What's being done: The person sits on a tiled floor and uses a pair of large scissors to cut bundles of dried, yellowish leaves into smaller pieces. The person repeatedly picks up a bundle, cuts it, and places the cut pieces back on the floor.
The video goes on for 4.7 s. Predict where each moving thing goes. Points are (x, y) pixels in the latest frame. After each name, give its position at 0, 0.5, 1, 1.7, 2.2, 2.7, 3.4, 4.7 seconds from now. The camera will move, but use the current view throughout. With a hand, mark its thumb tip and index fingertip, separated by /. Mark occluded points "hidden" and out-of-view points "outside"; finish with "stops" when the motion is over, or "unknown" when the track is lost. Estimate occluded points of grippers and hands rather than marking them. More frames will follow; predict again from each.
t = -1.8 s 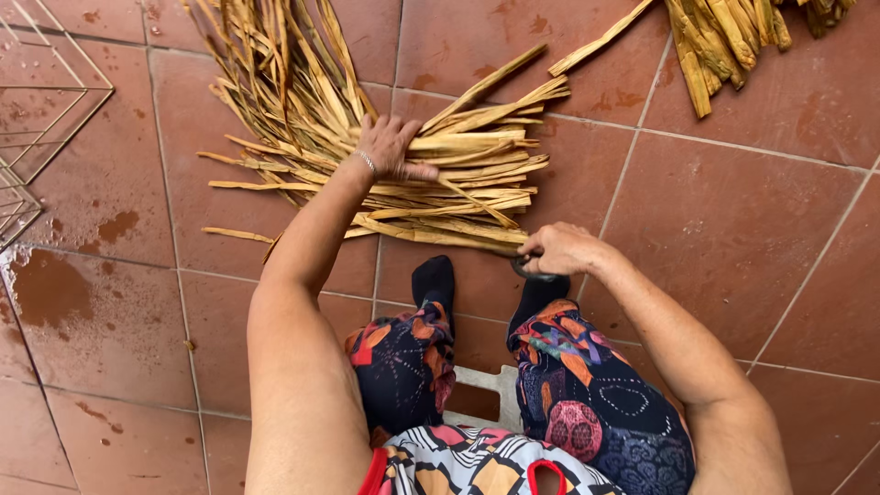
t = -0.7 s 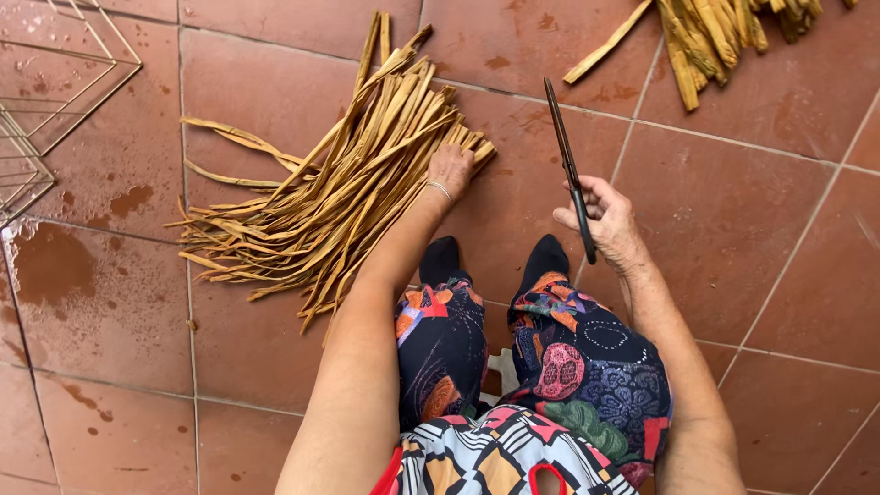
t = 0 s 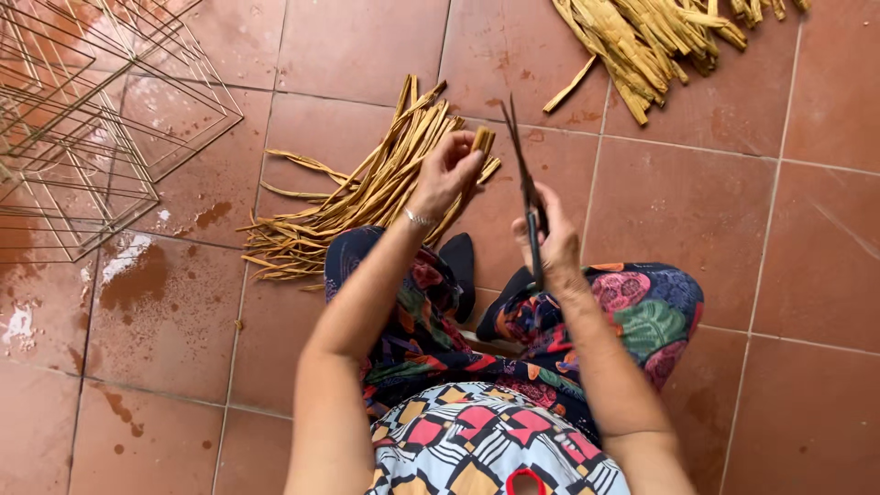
large black scissors: (528, 195) (514, 218) (511, 213) (557, 199) (526, 204) (513, 215) (523, 216) (508, 202)
small bunch of dried yellow leaves: (474, 158) (485, 175) (482, 172) (464, 161) (467, 175) (473, 185) (460, 197) (463, 192)
left hand: (479, 156)/(479, 152) (487, 183)/(495, 178) (484, 170)/(491, 176) (480, 172)/(472, 165) (483, 164)/(483, 166) (485, 177)/(491, 173) (474, 163)/(476, 166) (489, 170)/(487, 166)
right hand: (521, 214)/(532, 192) (497, 251)/(522, 216) (497, 238)/(523, 216) (555, 213)/(542, 206) (512, 217)/(526, 201) (498, 238)/(516, 210) (514, 219)/(515, 222) (494, 218)/(511, 201)

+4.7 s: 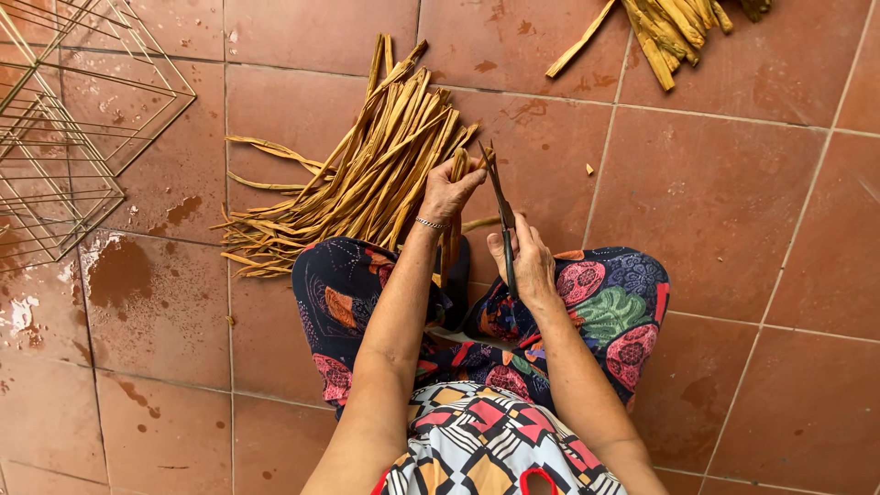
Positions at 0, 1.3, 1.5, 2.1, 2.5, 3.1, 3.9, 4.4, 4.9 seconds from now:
large black scissors: (505, 214) (585, 201) (598, 202) (552, 208) (516, 211) (533, 213) (535, 213) (514, 210) (512, 218)
small bunch of dried yellow leaves: (455, 195) (465, 176) (485, 168) (485, 183) (480, 195) (459, 194) (442, 151) (472, 196) (475, 207)
left hand: (484, 172)/(481, 165) (479, 157)/(474, 150) (499, 161)/(494, 150) (509, 155)/(505, 154) (503, 167)/(501, 170) (474, 163)/(474, 159) (445, 117)/(445, 118) (494, 159)/(496, 157) (496, 167)/(499, 170)
right hand: (490, 235)/(508, 211) (603, 204)/(561, 202) (631, 209)/(570, 200) (540, 207)/(540, 206) (498, 228)/(519, 211) (520, 217)/(519, 225) (523, 221)/(523, 217) (497, 225)/(515, 208) (495, 238)/(515, 233)

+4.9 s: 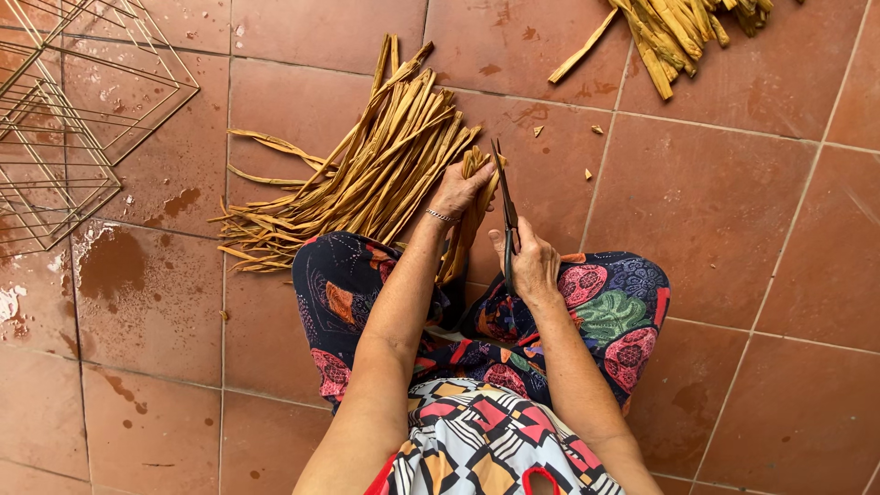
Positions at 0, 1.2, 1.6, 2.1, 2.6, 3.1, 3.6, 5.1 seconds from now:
large black scissors: (509, 214) (516, 208) (508, 203) (507, 210) (530, 208) (522, 210) (504, 194) (580, 212)
small bunch of dried yellow leaves: (472, 203) (444, 167) (464, 191) (466, 196) (442, 185) (439, 128) (465, 184) hidden
left hand: (493, 165)/(496, 168) (466, 143)/(465, 135) (493, 161)/(491, 161) (496, 166)/(494, 168) (460, 144)/(455, 145) (445, 129)/(442, 119) (488, 153)/(485, 151) unknown
right hand: (492, 232)/(510, 229) (504, 214)/(514, 211) (491, 215)/(505, 213) (492, 220)/(507, 221) (517, 208)/(516, 210) (512, 220)/(513, 215) (487, 210)/(505, 199) (586, 233)/(557, 216)

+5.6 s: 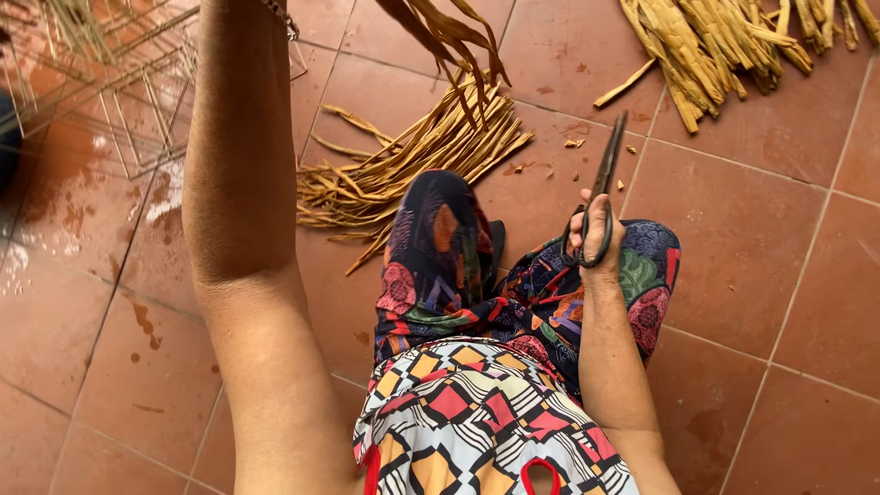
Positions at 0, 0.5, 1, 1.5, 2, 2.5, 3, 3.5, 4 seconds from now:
large black scissors: (598, 195) (624, 198) (637, 187) (571, 155) (539, 190) (520, 190) (511, 191) (558, 206) (540, 210)
small bunch of dried yellow leaves: hidden (186, 216) (296, 282) (292, 306) stops
small bunch of dried yellow leaves: hidden hidden hidden hidden hidden (484, 177) (486, 161) (462, 176) (456, 165)
right hand: (605, 199)/(583, 196) (638, 201)/(613, 201) (646, 193)/(629, 197) (565, 162)/(567, 168) (531, 190)/(531, 197) (506, 199)/(525, 189) (495, 201)/(517, 196) (556, 202)/(542, 212) (539, 208)/(528, 218)

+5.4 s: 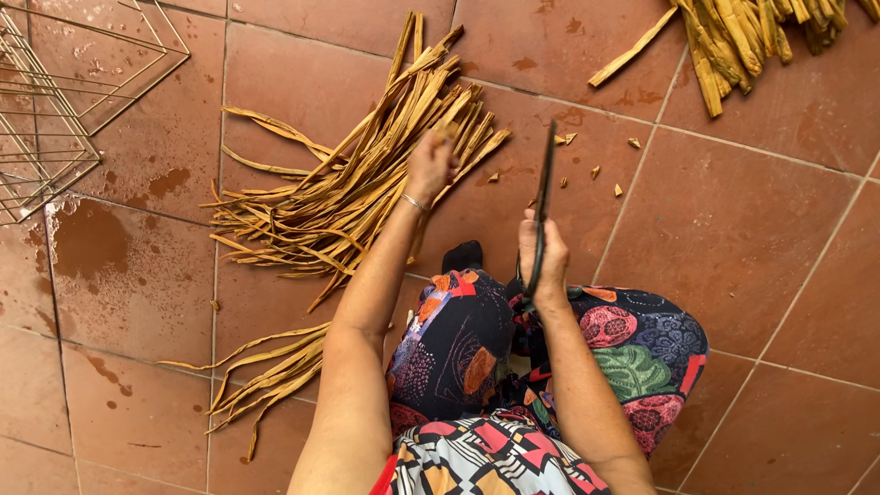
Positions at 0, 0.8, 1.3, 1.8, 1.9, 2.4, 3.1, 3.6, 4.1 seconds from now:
large black scissors: (540, 214) (517, 215) (515, 227) (546, 220) (538, 219) (521, 220) (508, 228) (558, 216) (541, 206)
small bunch of dried yellow leaves: (437, 148) (457, 137) (469, 175) (417, 137) (430, 138) (447, 140) (470, 181) (428, 144) (472, 146)
left hand: (451, 137)/(454, 141) (478, 135)/(481, 130) (491, 175)/(494, 181) (439, 132)/(432, 120) (450, 140)/(445, 128) (464, 141)/(466, 129) (490, 178)/(490, 179) (448, 136)/(448, 129) (476, 147)/(480, 140)
right hand: (527, 224)/(527, 216) (503, 231)/(516, 217) (501, 247)/(515, 229) (538, 225)/(527, 226) (530, 224)/(522, 224) (508, 231)/(518, 221) (493, 248)/(509, 232) (554, 219)/(535, 218) (531, 216)/(531, 207)

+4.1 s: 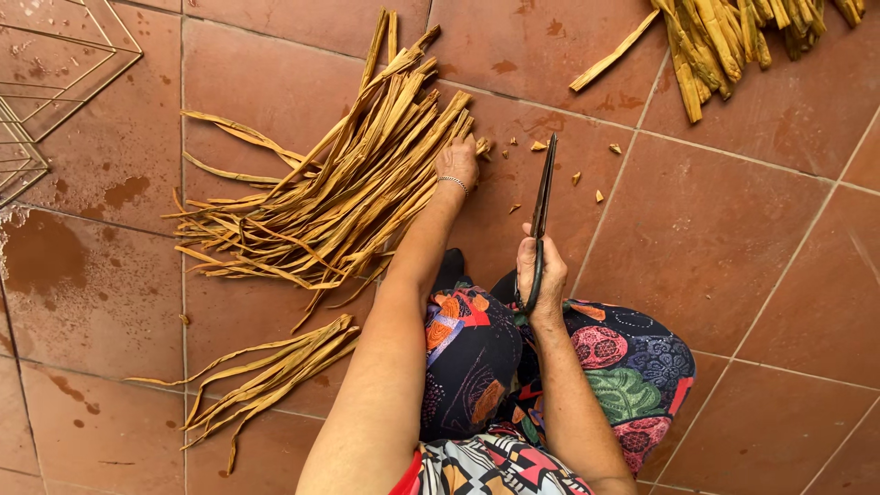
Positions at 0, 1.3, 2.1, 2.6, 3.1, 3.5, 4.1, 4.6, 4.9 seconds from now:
large black scissors: (538, 227) (546, 240) (535, 225) (529, 268) (523, 306) (537, 269) (548, 246) (537, 229) (519, 233)
small bunch of dried yellow leaves: (465, 154) (410, 157) (431, 135) (448, 214) (463, 216) (433, 197) (358, 141) (393, 86) (449, 155)
left hand: (469, 155)/(473, 148) (440, 143)/(434, 140) (447, 137)/(443, 118) (470, 214)/(477, 203) (490, 210)/(493, 195) (453, 190)/(450, 174) (382, 123)/(376, 115) (417, 74)/(417, 77) (476, 153)/(472, 150)
right hand: (527, 238)/(526, 226) (535, 248)/(529, 240) (522, 239)/(526, 224) (508, 299)/(529, 253) (499, 337)/(530, 288) (526, 289)/(527, 262) (560, 254)/(526, 246) (530, 246)/(523, 232) (507, 263)/(522, 227)

